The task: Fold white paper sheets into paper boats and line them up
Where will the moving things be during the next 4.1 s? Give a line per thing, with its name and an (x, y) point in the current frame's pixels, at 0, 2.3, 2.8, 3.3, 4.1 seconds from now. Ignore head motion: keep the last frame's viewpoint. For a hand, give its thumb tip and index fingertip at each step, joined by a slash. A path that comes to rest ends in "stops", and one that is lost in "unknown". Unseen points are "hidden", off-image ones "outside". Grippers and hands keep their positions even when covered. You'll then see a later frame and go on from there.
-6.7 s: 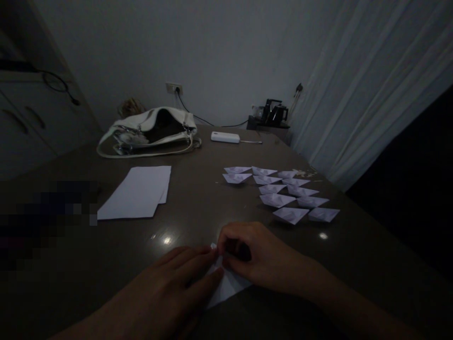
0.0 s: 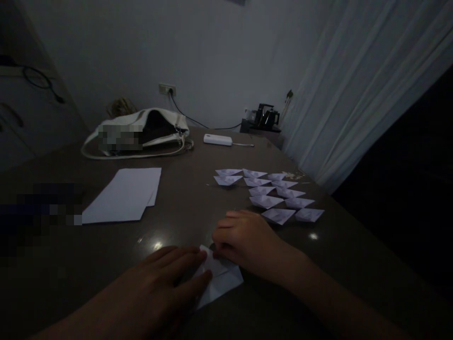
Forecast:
left hand: (185, 295)/(218, 278) (176, 302)/(208, 282) (174, 296)/(207, 278) (175, 297)/(208, 280) (187, 298)/(219, 278)
right hand: (217, 250)/(222, 251) (210, 247)/(216, 243) (218, 257)/(225, 248) (237, 270)/(246, 258) (225, 277)/(226, 266)

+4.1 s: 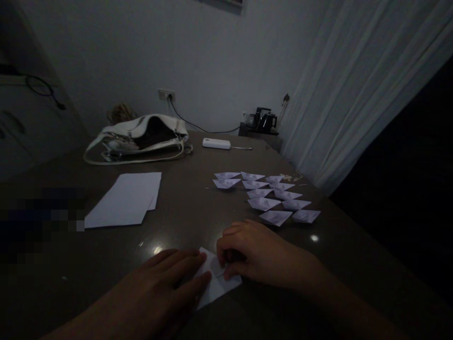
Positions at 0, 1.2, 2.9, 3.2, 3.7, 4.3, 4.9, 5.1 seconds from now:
partly folded white paper boat: (210, 281) (206, 269) (206, 265) stops
left hand: (188, 299)/(218, 280) (197, 281)/(198, 283) (189, 274)/(198, 278) (185, 262)/(198, 262) (192, 260)/(196, 262) (189, 256)/(193, 260) (188, 252)/(192, 258) (187, 252)/(191, 255)
right hand: (224, 278)/(225, 268) (214, 305)/(220, 271) (219, 268)/(217, 275) (217, 260)/(210, 264) (210, 264)/(209, 261) (209, 261)/(208, 259) (211, 259)/(208, 251) (211, 261)/(210, 249)

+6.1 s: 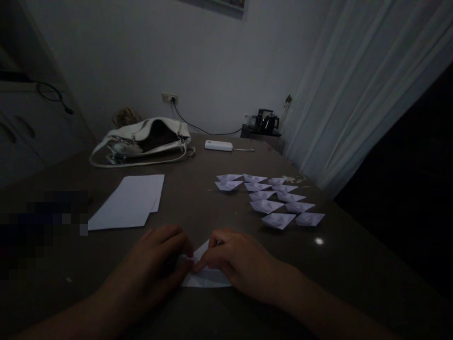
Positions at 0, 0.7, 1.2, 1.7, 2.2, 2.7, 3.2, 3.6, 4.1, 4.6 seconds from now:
left hand: (186, 261)/(189, 259) (177, 266)/(183, 268) (181, 257)/(187, 261) (185, 260)/(188, 266) (186, 259)/(187, 266) (186, 259)/(186, 267) (186, 259)/(189, 265) (183, 261)/(191, 265) (184, 263)/(191, 266) (184, 265)/(192, 265)
right hand: (213, 261)/(194, 271) (212, 262)/(193, 271) (213, 263)/(188, 273) (222, 259)/(194, 273) (234, 255)/(209, 274) (247, 253)/(229, 273) (250, 254)/(242, 273) (209, 270)/(203, 265) (224, 266)/(218, 265) (240, 274)/(239, 266)

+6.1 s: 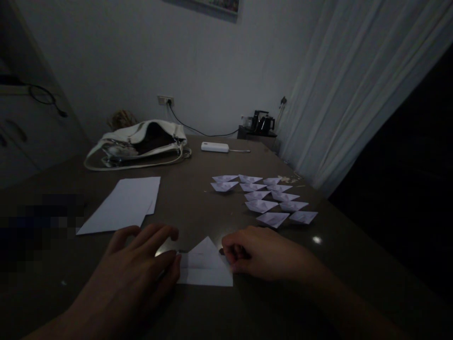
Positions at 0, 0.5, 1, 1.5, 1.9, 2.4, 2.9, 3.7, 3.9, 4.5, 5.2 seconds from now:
partly folded white paper boat: (201, 265) (202, 265) (198, 256) (196, 244) (195, 244) (192, 247) (190, 248) (191, 249) (191, 249) (191, 252) (193, 253)
left hand: (177, 266)/(177, 268) (187, 260)/(190, 246) (187, 247)/(184, 251) (184, 236)/(182, 232) (190, 253)/(187, 242) (190, 261)/(195, 241) (190, 262)/(196, 232) (190, 264)/(198, 228) (189, 261)/(199, 224) (187, 266)/(204, 234) (187, 269)/(200, 249)
right hand: (237, 270)/(234, 267) (235, 272)/(236, 263) (217, 240)/(218, 227) (212, 244)/(208, 222) (214, 238)/(209, 238) (206, 259)/(198, 243) (203, 268)/(198, 246) (201, 265)/(197, 242) (199, 265)/(196, 244) (197, 262)/(193, 243) (198, 251)/(198, 241)

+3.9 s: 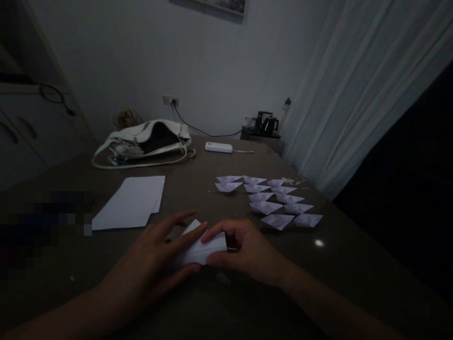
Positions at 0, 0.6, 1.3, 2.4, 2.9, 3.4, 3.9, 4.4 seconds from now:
partly folded white paper boat: (196, 248) (196, 252) (199, 253) (205, 247) (200, 239) (201, 239) (200, 245) (207, 242)
left hand: (194, 260)/(205, 223) (192, 265)/(209, 234) (192, 269)/(205, 249) (204, 275)/(212, 251) (187, 242)/(198, 228) (186, 239)/(198, 225) (189, 236)/(203, 232) (197, 249)/(209, 245)
right hand: (205, 265)/(201, 243) (203, 262)/(199, 242) (204, 251)/(204, 241) (215, 231)/(213, 226) (214, 229)/(215, 225) (216, 227)/(217, 222) (211, 236)/(211, 231) (215, 232)/(214, 225)

